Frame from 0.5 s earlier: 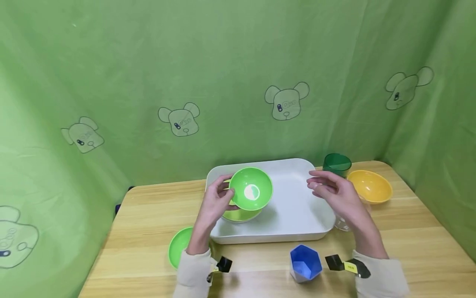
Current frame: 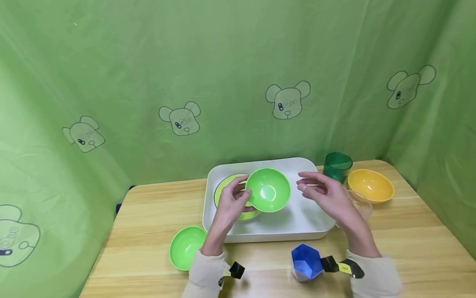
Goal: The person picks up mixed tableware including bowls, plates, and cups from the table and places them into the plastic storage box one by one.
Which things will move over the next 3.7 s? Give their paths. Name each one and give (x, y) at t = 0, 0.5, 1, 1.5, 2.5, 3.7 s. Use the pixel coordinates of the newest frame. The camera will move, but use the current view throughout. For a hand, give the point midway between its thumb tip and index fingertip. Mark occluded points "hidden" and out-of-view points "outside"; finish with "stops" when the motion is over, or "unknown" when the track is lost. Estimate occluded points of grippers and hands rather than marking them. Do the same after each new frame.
green plastic bowl: (268, 190) (279, 195) (284, 196) (290, 193) (285, 175) (282, 180)
left hand: (263, 183) (274, 187) (279, 190) (269, 187) (246, 183) (231, 177)
right hand: (310, 179) (305, 185) (310, 184) (315, 180) (311, 168) (309, 170)

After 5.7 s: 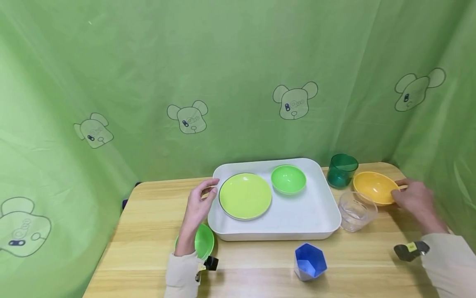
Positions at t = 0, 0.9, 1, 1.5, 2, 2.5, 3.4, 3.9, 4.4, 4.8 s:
yellow plastic bowl: hidden (389, 168) (382, 167) (343, 175) (300, 186) (272, 193) (266, 198) (267, 188) (284, 172) (290, 171)
left hand: (229, 184) (230, 185) (231, 184) (234, 185) (240, 185) (259, 187) (260, 190) (264, 183) (279, 167) (286, 166)

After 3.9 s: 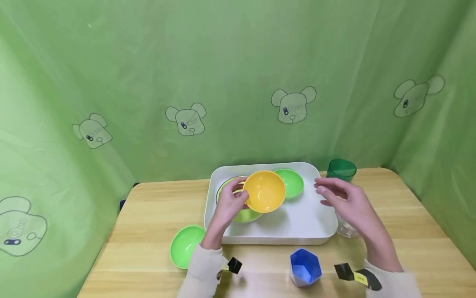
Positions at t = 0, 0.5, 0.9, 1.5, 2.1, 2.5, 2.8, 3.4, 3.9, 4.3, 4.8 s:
yellow plastic bowl: (264, 191) (284, 176) (291, 175) (291, 181) stops
green plastic bowl: (187, 247) (187, 247) (187, 247) (187, 247) (187, 247) (187, 247) (187, 247) (187, 247) (200, 252) (197, 250) (196, 239)
left hand: (260, 187) (277, 170) (283, 169) (284, 173) (285, 176) (273, 171) (253, 181) (209, 218) (202, 232) (196, 232) (192, 222)
right hand: (328, 184) (334, 187) (330, 190) (325, 194) (327, 193) (325, 192) stops

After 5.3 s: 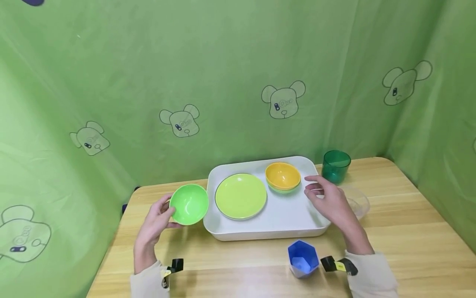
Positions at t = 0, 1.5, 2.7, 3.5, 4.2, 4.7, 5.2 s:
green plastic bowl: (189, 204) (240, 175) (275, 171) (282, 172) stops
left hand: (190, 200) (241, 173) (259, 175) (244, 178) (240, 178) stops

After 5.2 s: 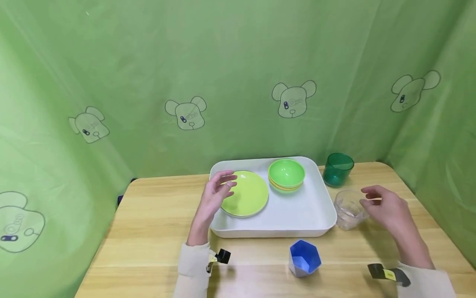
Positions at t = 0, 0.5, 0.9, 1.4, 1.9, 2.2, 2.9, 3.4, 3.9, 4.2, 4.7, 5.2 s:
clear plastic cup: (351, 209) (351, 208) (354, 208) (358, 199) (348, 188) (327, 188) (304, 196) (298, 200) (300, 203) (300, 205) stops
left hand: (245, 177) (246, 179) (245, 179) (250, 180) (268, 185) (280, 183) (303, 183) (296, 185) (301, 188) (302, 190) (302, 193) (284, 184)
right hand: (371, 195) (375, 200) (377, 200) (382, 187) (373, 175) (350, 175) (325, 182) (319, 182) (350, 183) (362, 184) (369, 185) (365, 186)

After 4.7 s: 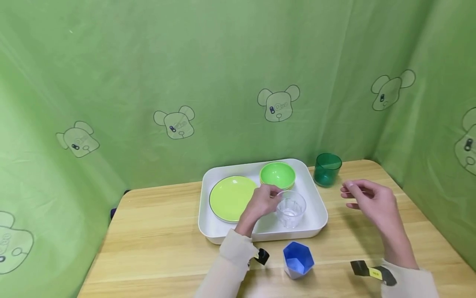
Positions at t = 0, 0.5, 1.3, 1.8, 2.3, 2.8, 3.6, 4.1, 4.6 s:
dark green translucent cup: (327, 170) (327, 170) (327, 170) (327, 170) (322, 169) (324, 168) (326, 165) (307, 168) (277, 177)
left hand: (293, 195) (274, 186) (245, 183) (248, 184) (246, 185) (245, 184) (250, 186) (260, 184) (271, 173)
right hand: (355, 183) (352, 183) (350, 161) (350, 158) (348, 160) (353, 158) (355, 152) (337, 154) (304, 163)

